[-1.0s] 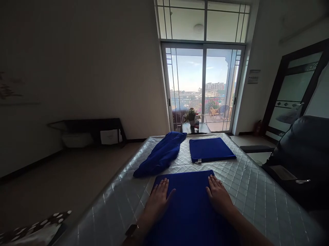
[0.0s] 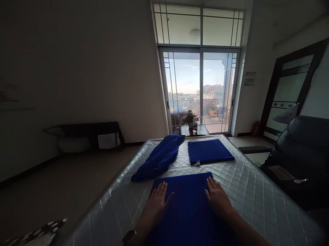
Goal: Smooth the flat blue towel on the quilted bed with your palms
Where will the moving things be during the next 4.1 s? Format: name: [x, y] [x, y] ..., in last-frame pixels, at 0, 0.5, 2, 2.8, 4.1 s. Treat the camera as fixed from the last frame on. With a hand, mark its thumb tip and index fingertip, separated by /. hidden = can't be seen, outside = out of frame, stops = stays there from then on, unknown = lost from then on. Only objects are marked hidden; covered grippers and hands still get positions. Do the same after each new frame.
left hand: [173, 194]/[167, 184] [173, 194]/[166, 184] [172, 185]/[169, 177] [169, 185]/[162, 178] [169, 185]/[163, 178]
right hand: [206, 190]/[207, 180] [206, 190]/[207, 180] [207, 190]/[208, 180] [205, 187]/[207, 178] [204, 182]/[205, 173]

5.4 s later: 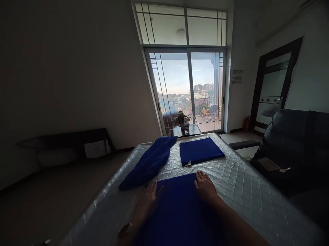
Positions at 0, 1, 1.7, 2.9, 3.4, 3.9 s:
left hand: [162, 188]/[159, 181] [160, 189]/[152, 183] [192, 214]/[189, 194] [153, 206]/[147, 194] stops
right hand: [195, 181]/[196, 172] [195, 185]/[197, 176] [195, 187]/[197, 178] [195, 188]/[197, 178] [195, 194]/[198, 182] [195, 195]/[198, 183]

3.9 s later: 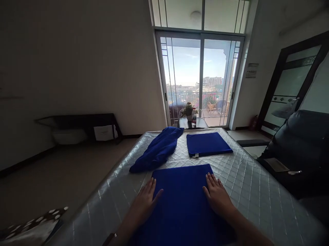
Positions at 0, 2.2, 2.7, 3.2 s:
left hand: [161, 190]/[156, 180] [165, 191]/[158, 181] [165, 191]/[160, 180] [212, 204]/[208, 186]
right hand: [204, 187]/[206, 176] [204, 191]/[207, 180] [206, 195]/[209, 182] [207, 197]/[208, 183]

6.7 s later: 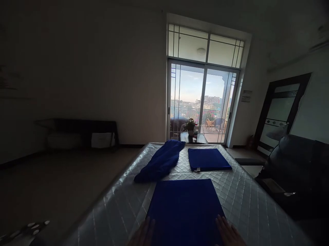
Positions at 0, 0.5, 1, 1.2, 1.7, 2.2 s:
right hand: [216, 241]/[213, 222] [207, 209]/[207, 197] [205, 201]/[207, 190] stops

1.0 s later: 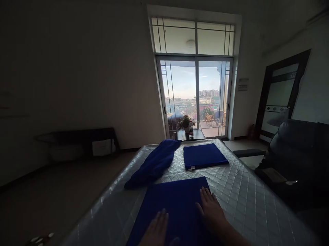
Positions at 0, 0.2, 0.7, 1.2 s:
left hand: [170, 240]/[172, 217] [205, 222]/[203, 201] [179, 204]/[177, 191] [166, 201]/[162, 191]

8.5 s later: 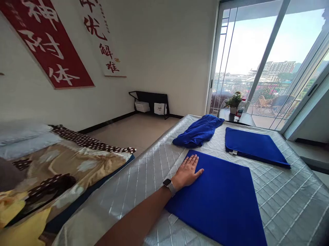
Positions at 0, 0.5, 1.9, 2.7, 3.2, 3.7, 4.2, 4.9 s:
left hand: [204, 170]/[200, 157] [204, 171]/[200, 158] [203, 171]/[199, 159] [203, 171]/[199, 159] [254, 186]/[256, 177] [225, 170]/[222, 160] [203, 160]/[197, 152] [202, 160]/[196, 151]

